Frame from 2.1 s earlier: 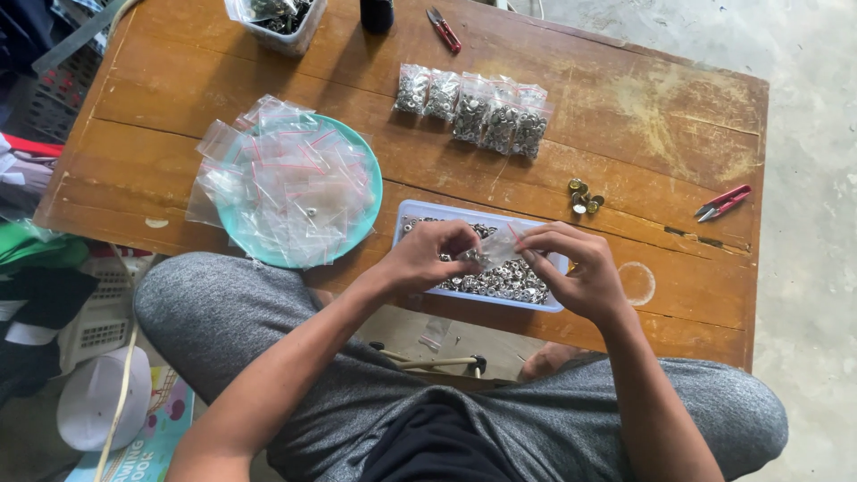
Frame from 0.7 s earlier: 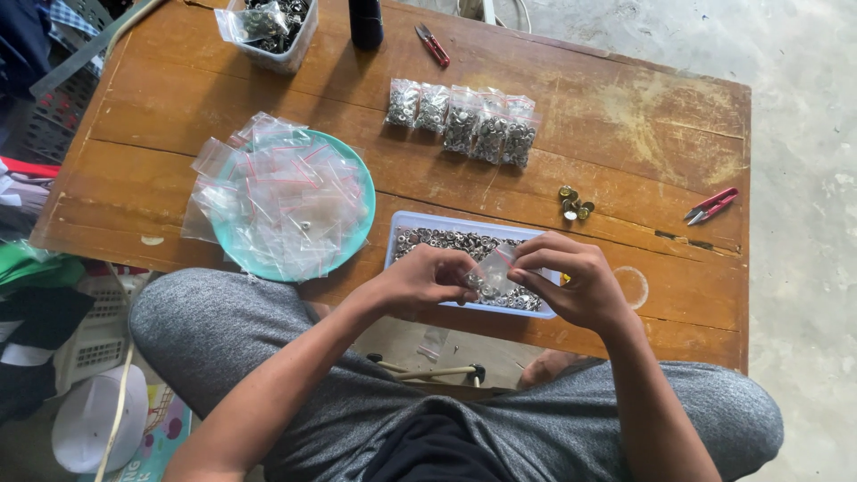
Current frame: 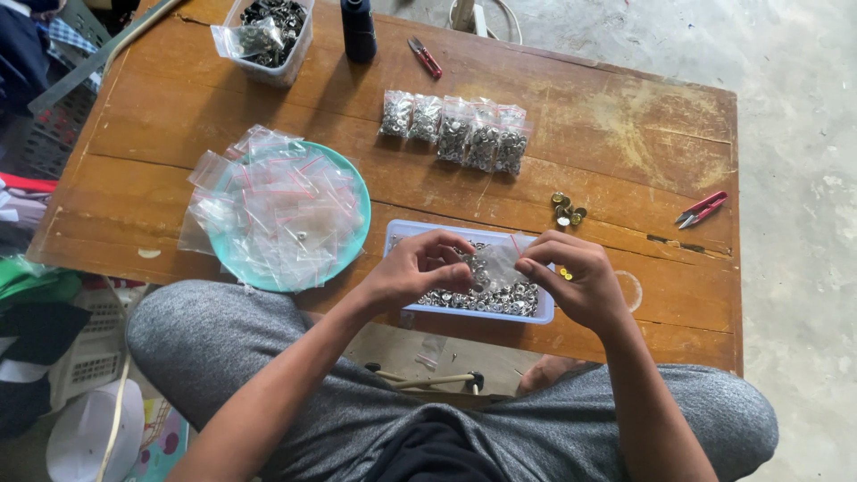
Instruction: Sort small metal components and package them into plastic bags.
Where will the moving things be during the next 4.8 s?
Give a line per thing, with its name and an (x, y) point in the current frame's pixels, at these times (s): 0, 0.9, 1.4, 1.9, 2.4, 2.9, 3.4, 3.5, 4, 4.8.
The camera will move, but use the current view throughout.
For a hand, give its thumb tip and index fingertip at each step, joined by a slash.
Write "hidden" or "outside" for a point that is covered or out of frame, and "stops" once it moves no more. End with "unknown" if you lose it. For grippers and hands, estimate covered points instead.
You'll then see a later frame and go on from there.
small clear zip bag: (497, 264) (490, 254) (460, 271) (455, 268) (429, 283) (469, 242) (470, 235) (471, 230) (476, 240) (479, 247)
left hand: (468, 272)/(475, 250) (469, 278)/(469, 256) (479, 297)/(481, 245) (468, 290)/(467, 256) (441, 294)/(446, 276) (488, 250)/(486, 226) (493, 245)/(484, 220) (498, 242)/(484, 211) (498, 254)/(492, 223) (497, 265)/(485, 234)
right hand: (519, 261)/(515, 267) (513, 262)/(506, 265) (485, 293)/(471, 281) (490, 295)/(475, 277) (494, 325)/(491, 309) (499, 294)/(496, 260) (498, 258)/(495, 253) (500, 253)/(495, 251) (507, 248)/(500, 245) (506, 249)/(495, 231)

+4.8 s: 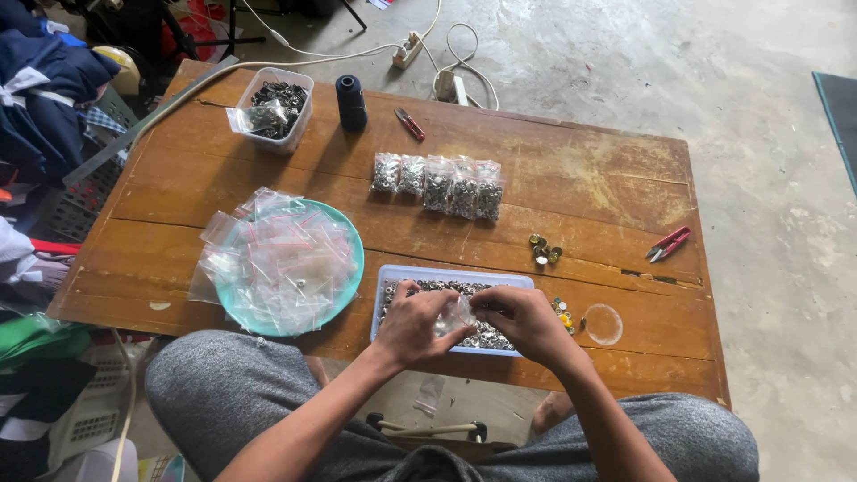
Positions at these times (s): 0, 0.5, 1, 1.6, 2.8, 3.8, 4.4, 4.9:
right hand: (479, 316)/(467, 300) (479, 318)/(466, 298) (482, 306)/(468, 292) (468, 327)/(457, 311) (474, 317)/(466, 300) (483, 299)/(473, 285) (470, 323)/(463, 309) (483, 306)/(470, 297)

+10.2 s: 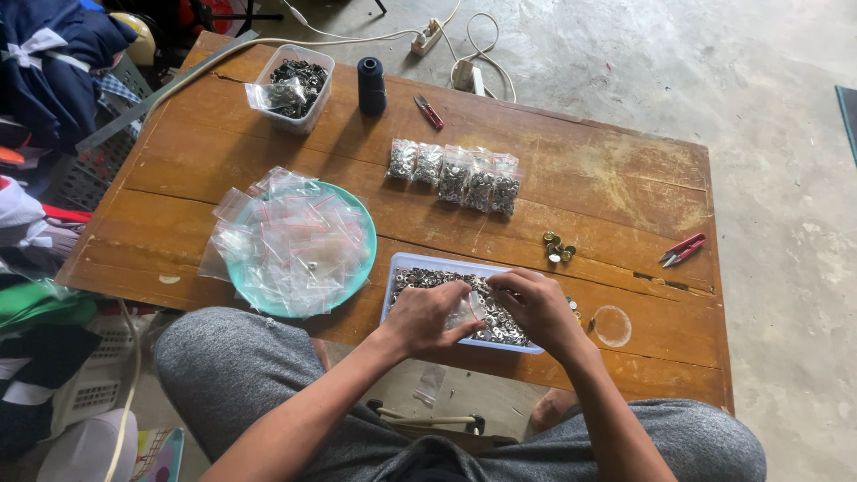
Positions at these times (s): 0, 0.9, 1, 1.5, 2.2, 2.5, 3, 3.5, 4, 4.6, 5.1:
left hand: (480, 327)/(468, 297) (480, 327)/(467, 299) (479, 326)/(467, 299) (483, 320)/(468, 291) (485, 319)/(469, 295) (484, 320)/(470, 297) (481, 328)/(468, 298) (480, 321)/(470, 303) (488, 308)/(476, 289) (487, 313)/(472, 297) (481, 322)/(469, 297)
right hand: (498, 294)/(484, 280) (494, 307)/(481, 289) (495, 303)/(481, 285) (499, 302)/(483, 294) (494, 306)/(489, 299) (497, 297)/(485, 290) (494, 310)/(481, 295) (502, 305)/(489, 289) (488, 326)/(492, 297) (494, 299)/(488, 295) (499, 294)/(486, 284)

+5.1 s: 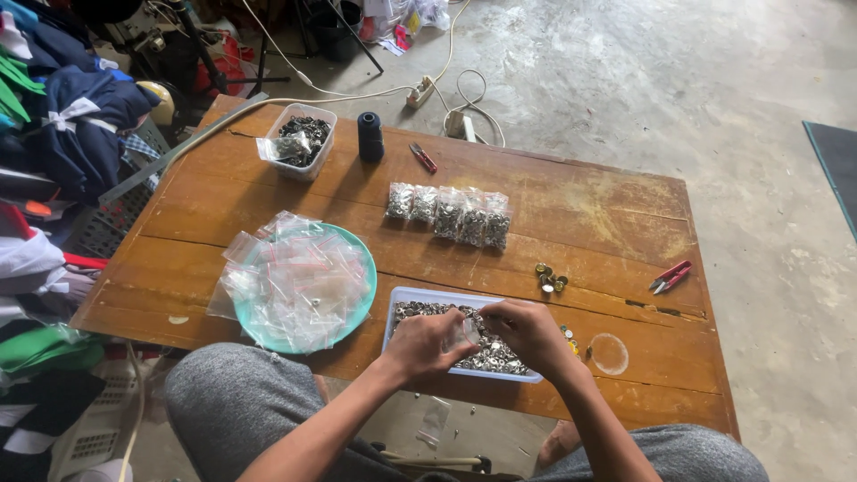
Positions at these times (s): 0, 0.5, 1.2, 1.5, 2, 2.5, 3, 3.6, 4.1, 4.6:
small clear zip bag: (462, 335) (463, 335) (454, 306) (464, 316) (462, 315) (458, 317) (460, 335) (460, 330) (452, 309) (460, 317)
left hand: (473, 350)/(461, 326) (475, 351)/(464, 328) (470, 336)/(465, 291) (476, 340)/(471, 307) (473, 336)/(467, 311) (478, 331)/(461, 321) (470, 348)/(463, 333) (474, 341)/(462, 333) (474, 334)/(467, 292) (472, 335)/(465, 313)
right hand: (489, 322)/(476, 313) (486, 332)/(473, 318) (491, 343)/(485, 323) (478, 356)/(480, 335) (489, 335)/(485, 326) (492, 328)/(480, 320) (488, 333)/(475, 317) (491, 326)/(484, 312) (493, 345)/(487, 320) (490, 340)/(487, 329)

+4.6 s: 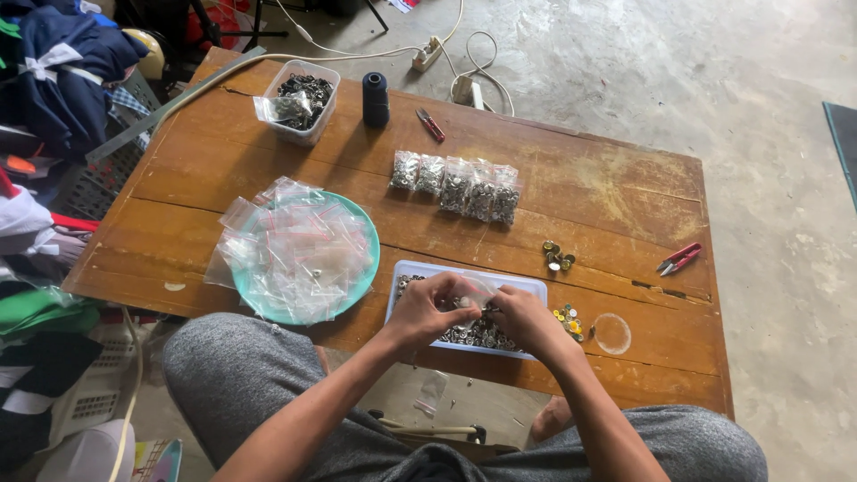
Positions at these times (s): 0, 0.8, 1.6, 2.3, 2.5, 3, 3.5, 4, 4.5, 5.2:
left hand: (480, 315)/(473, 292) (475, 314)/(465, 305) (484, 320)/(473, 312) (488, 312)/(477, 288) (490, 328)/(485, 297) (479, 311)/(475, 294) (476, 313)/(467, 303) (484, 316)/(470, 307) (487, 317)/(473, 307) (475, 304)/(468, 291)
right hand: (495, 318)/(492, 307) (491, 298)/(486, 284) (491, 305)/(486, 287) (502, 308)/(494, 304) (482, 327)/(490, 314) (492, 313)/(490, 306) (494, 299)/(488, 285) (495, 301)/(486, 286) (495, 300)/(486, 287) (503, 298)/(490, 288)

